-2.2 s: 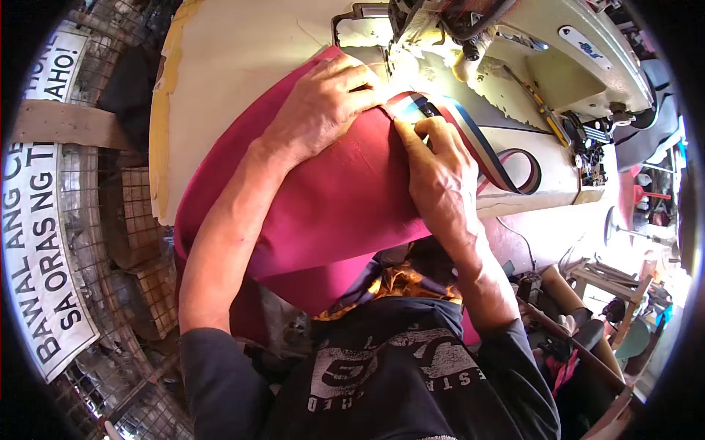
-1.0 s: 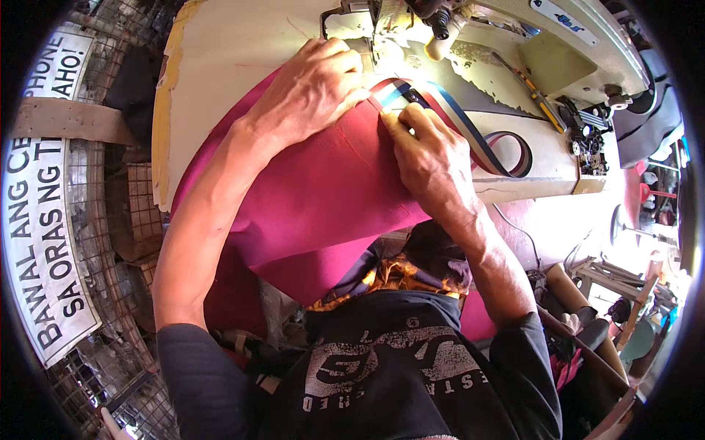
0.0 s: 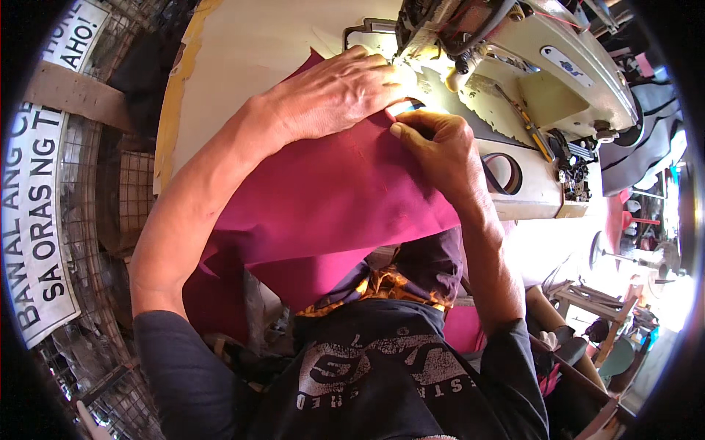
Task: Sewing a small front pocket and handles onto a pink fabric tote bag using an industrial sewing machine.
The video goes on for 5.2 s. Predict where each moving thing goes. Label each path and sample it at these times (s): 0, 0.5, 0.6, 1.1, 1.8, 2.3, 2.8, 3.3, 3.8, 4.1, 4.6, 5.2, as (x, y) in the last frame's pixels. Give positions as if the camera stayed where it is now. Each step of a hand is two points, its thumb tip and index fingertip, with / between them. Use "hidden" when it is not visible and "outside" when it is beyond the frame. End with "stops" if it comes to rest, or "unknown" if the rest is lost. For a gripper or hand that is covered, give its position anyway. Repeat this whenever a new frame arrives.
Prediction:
large pink tote bag panel with striped handle: (331, 192) (318, 190) (317, 192) (313, 196) (307, 195) (339, 207) (338, 209) (321, 219) (311, 209) (309, 209) (305, 208) (299, 214)
left hand: (379, 103)/(406, 88) (362, 107)/(365, 99) (357, 115)/(362, 104) (342, 130)/(354, 118) (334, 136)/(341, 123) (338, 180)/(355, 141) (334, 176)/(348, 137) (332, 169)/(350, 134) (336, 136)/(340, 126) (349, 122)/(337, 113) (346, 120)/(348, 101) (344, 124)/(348, 109)
right hand: (396, 129)/(397, 120) (399, 140)/(391, 119) (401, 146)/(391, 122) (388, 176)/(379, 139) (378, 185)/(370, 144) (368, 202)/(373, 149) (368, 202)/(371, 156) (361, 193)/(362, 154) (361, 188)/(366, 148) (357, 183)/(363, 146) (341, 184)/(364, 144) (342, 180)/(361, 141)

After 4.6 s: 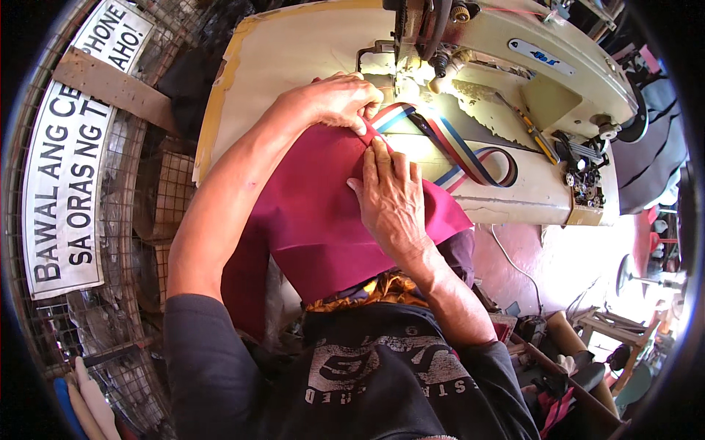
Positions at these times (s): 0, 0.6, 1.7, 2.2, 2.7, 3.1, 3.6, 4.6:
large pink tote bag panel with striped handle: (322, 203) (317, 210) (321, 220) (220, 141) (105, 97) (262, 117) (263, 115) (292, 167)
purple-handled thread snips: (424, 129) (424, 129) (433, 129) (436, 134) (457, 131) (457, 131) (472, 133) (440, 133)
left hand: (361, 129)/(362, 113) (359, 133)/(363, 120) (304, 171)/(309, 162) (103, 117)/(106, 109) outside (372, 94)/(363, 91) (360, 93)/(356, 81) (202, 205)/(207, 198)
right hand: (354, 183)/(374, 148) (355, 180)/(372, 146) (446, 133)/(455, 122) (448, 151)/(451, 135) (468, 149)/(470, 137) (472, 149)/(472, 136) (481, 151)/(484, 136) (379, 139)/(380, 121)

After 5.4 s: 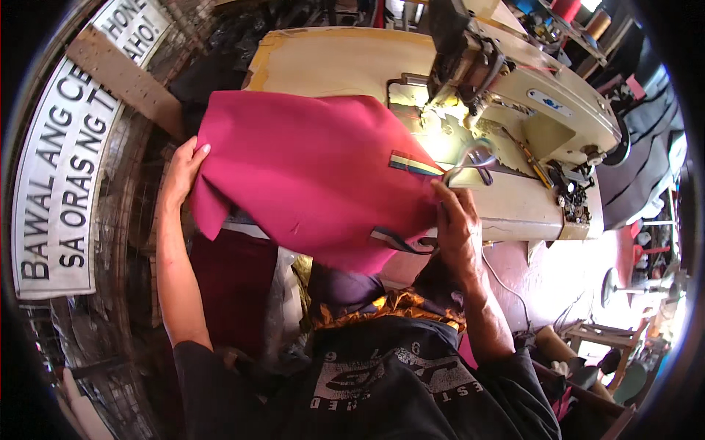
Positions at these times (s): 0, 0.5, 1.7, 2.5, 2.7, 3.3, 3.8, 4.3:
large pink tote bag panel with striped handle: (308, 170) (305, 134) (358, 36) (273, 183) (305, 158) (331, 171) (323, 172) (328, 175)
left hand: (206, 143)/(211, 139) (203, 71)/(205, 59) (152, 5)/outside (129, 137)/(139, 130) (155, 92)/(171, 79) (248, 85)/(241, 82) (246, 89)/(242, 90) (251, 89)/(244, 92)
right hand: (442, 202)/(437, 180) (459, 232)/(481, 202) (492, 80)/(502, 47) (340, 293)/(325, 248) (369, 266)/(361, 223) (418, 196)/(422, 191) (418, 214)/(426, 212) (421, 215)/(424, 210)

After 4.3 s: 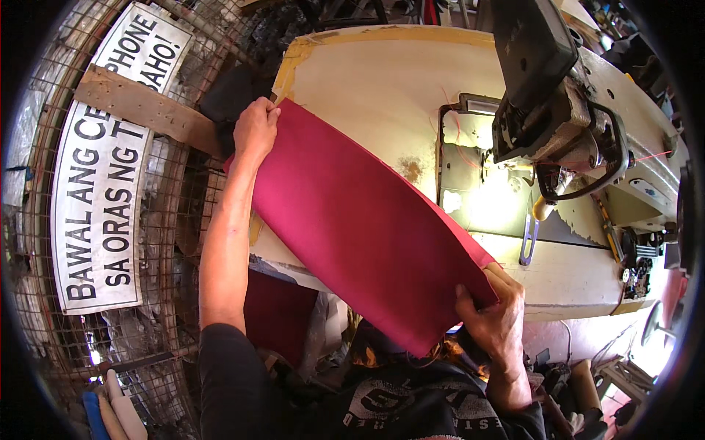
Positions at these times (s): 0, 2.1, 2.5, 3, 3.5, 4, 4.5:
large pink tote bag panel with striped handle: (363, 225) (388, 166) (390, 158) (379, 162) (375, 162) (370, 148) (373, 162)
left hand: (279, 108)/(272, 111) (368, 166)/(353, 125) (372, 154)/(359, 116) (354, 165)/(343, 139) (349, 200)/(320, 163) (295, 147)/(278, 126) (331, 196)/(300, 162)
right hand: (463, 290)/(468, 284) (378, 258)/(385, 223) (366, 283)/(360, 236) (377, 290)/(377, 254) (388, 281)/(384, 257) (364, 246)/(355, 228) (368, 241)/(355, 218)

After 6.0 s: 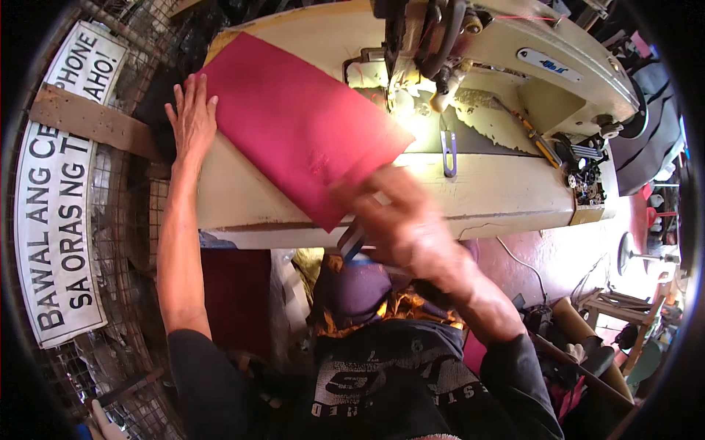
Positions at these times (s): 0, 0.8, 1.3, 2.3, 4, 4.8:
large pink tote bag panel with striped handle: (303, 121) (313, 147) (315, 149) (301, 143) (187, 128) (296, 188)
purple-handled thread snips: (448, 148) (505, 159) (507, 156) (506, 153) hidden (513, 156)
left hand: (211, 97)/(202, 76) (322, 106)/(347, 83) (326, 103)/(345, 84) (314, 103)/(313, 99) (249, 231)/(255, 218) (300, 51)/(288, 29)
right hand: (364, 214)/(343, 191) (503, 175)/(504, 161) (504, 175)/(505, 161) (501, 166)/(504, 154) outside (333, 248)/(325, 201)

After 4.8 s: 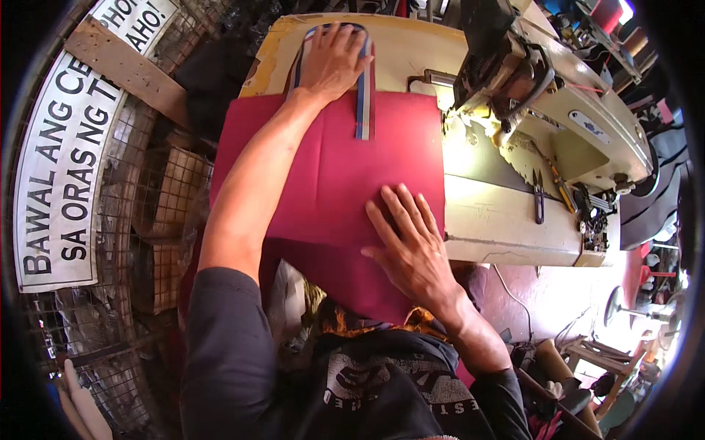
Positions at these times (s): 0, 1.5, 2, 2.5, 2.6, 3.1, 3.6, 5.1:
large pink tote bag panel with striped handle: (336, 187) (289, 139) (315, 153) (344, 142) stops
small pink pocket fabric piece: hidden (466, 367) (477, 364) (456, 193) (455, 189) (451, 194) (449, 187) (435, 181)
left hand: (367, 57)/(360, 33) (220, 114)/(217, 97) (223, 116)/(224, 99) (365, 188)/(364, 138) (363, 205)/(363, 163) (400, 234)/(430, 205) (400, 169)/(387, 176) (390, 183)/(398, 167)
right hand: (368, 251)/(372, 206) (481, 371)/(491, 371) (494, 367)/(501, 366) (502, 210)/(520, 197) (506, 223)/(532, 205) (473, 262)/(478, 246) (488, 217)/(512, 195) (475, 196)/(480, 171)

